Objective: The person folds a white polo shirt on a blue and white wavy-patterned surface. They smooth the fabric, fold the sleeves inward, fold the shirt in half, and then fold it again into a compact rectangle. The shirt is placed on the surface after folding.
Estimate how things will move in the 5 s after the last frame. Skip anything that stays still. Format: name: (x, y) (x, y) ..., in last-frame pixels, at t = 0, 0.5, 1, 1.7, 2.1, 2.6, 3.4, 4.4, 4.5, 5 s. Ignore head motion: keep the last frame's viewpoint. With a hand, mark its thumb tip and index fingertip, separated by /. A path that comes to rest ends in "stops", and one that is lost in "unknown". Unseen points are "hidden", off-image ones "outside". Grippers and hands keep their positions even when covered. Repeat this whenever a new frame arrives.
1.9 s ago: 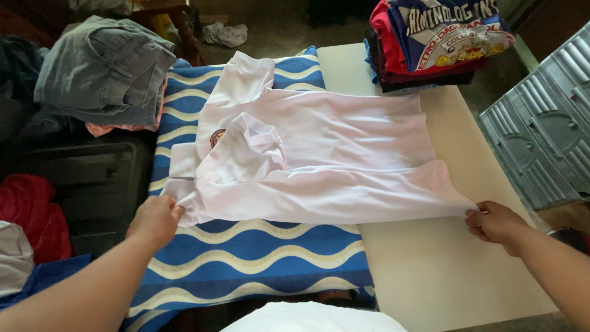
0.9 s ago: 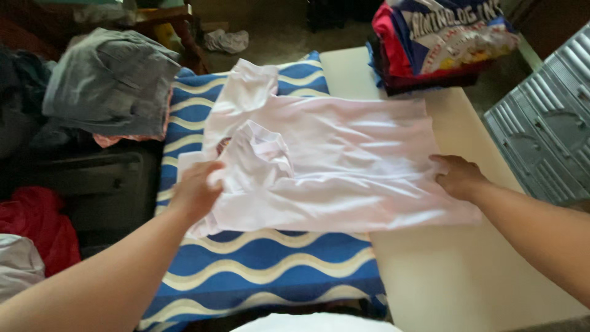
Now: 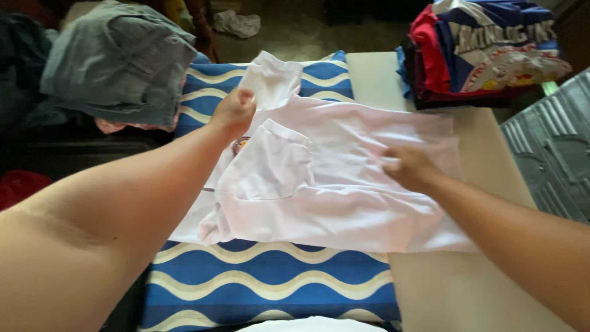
left hand: (255, 102)/(257, 101) (249, 136)/(244, 137) (226, 225)/(222, 208) (264, 139)/(256, 115) (275, 131)/(267, 120) (249, 123)/(250, 119) (267, 157)/(254, 131) (250, 185)/(244, 157) (241, 162)/(230, 136) (254, 133)/(249, 135)
right hand: (383, 167)/(382, 153) (303, 143)/(307, 141) (314, 139)/(313, 140) (336, 160)/(338, 148) (429, 199)/(423, 190) (429, 192)/(426, 183) (464, 197)/(494, 196) (460, 200)/(480, 184) (417, 179)/(429, 158) (288, 137)/(300, 134)

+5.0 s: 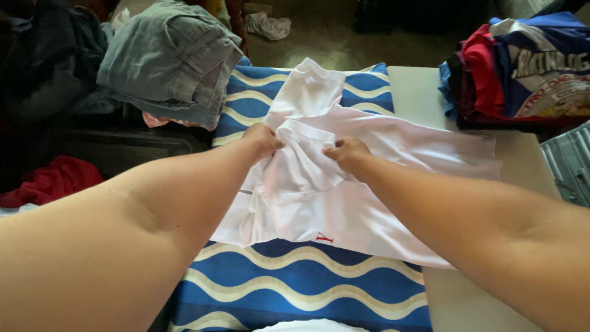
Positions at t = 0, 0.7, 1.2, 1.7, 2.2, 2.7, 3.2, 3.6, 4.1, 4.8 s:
white polo shirt: (355, 184) (354, 181) (355, 177) (363, 185) (365, 187) (365, 186) (366, 185) (361, 181) (358, 175) (372, 183)
left hand: (286, 142)/(280, 144) (292, 120)/(290, 120) (292, 120)/(282, 106) (291, 222)/(296, 190) (290, 225)/(295, 194) (289, 227)/(294, 194) (284, 160)/(277, 138) (299, 128)/(293, 131) (298, 119)/(295, 120) (265, 218)/(268, 211)
right hand: (322, 150)/(333, 148) (331, 133)/(330, 131) (337, 136)/(345, 132) (463, 218)/(450, 206) (490, 217)/(489, 209) (502, 208)/(499, 202) (435, 178)/(437, 161) (332, 148)/(337, 151) (338, 133)/(341, 135) (342, 221)/(337, 209)

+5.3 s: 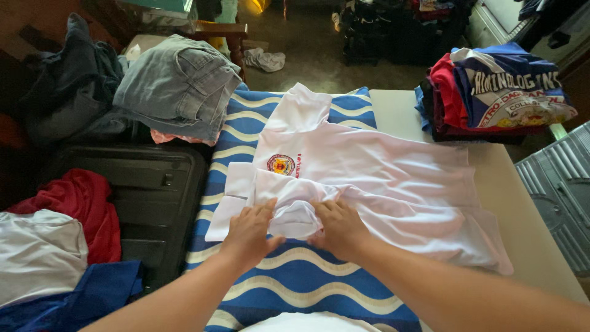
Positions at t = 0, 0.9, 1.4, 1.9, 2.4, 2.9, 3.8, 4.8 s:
left hand: (280, 234)/(281, 203) (267, 224)/(270, 220) (290, 210)/(292, 186) (309, 211)/(304, 183) (332, 214)/(328, 191) (349, 226)/(349, 197) (331, 192)/(334, 173) (251, 227)/(244, 243)
right hand: (314, 236)/(311, 207) (314, 228)/(312, 215) (318, 210)/(316, 188) (351, 204)/(355, 180) (403, 203)/(405, 200) (402, 205)/(405, 202) (463, 210)/(460, 203) (489, 254)/(513, 264)

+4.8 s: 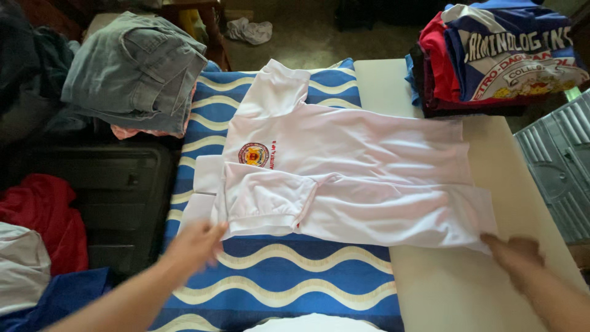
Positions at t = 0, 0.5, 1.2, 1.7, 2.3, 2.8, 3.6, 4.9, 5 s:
white polo shirt: (336, 172) (333, 175) (331, 178) (333, 209) stops
left hand: (225, 227)/(219, 244) (226, 217)/(229, 222) (227, 225)/(221, 227) (219, 273)/(215, 275) (164, 273)/(140, 284) (267, 236)/(267, 214) (251, 225)/(249, 221) (253, 252)/(256, 225) (253, 252)/(256, 226)
right hand: (482, 236)/(507, 245) (465, 236)/(458, 241) (472, 229)/(465, 231) (481, 266)/(478, 266) (481, 259)/(504, 252) (363, 235)/(350, 216) (408, 228)/(408, 220) (472, 224)/(471, 212) (472, 225)/(472, 211)

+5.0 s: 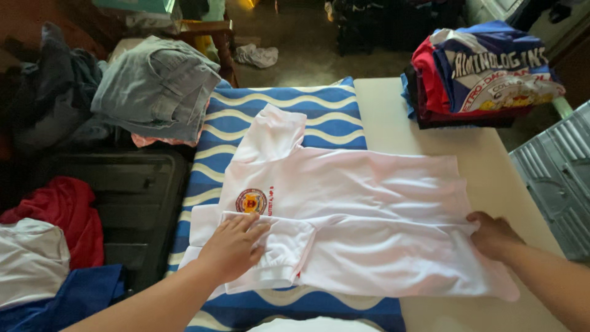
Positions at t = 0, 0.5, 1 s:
left hand: (261, 248)/(265, 224) (262, 245)/(268, 224) (248, 159)/(236, 144)
right hand: (470, 230)/(470, 217) (437, 237)/(438, 227) (390, 190)/(389, 177)

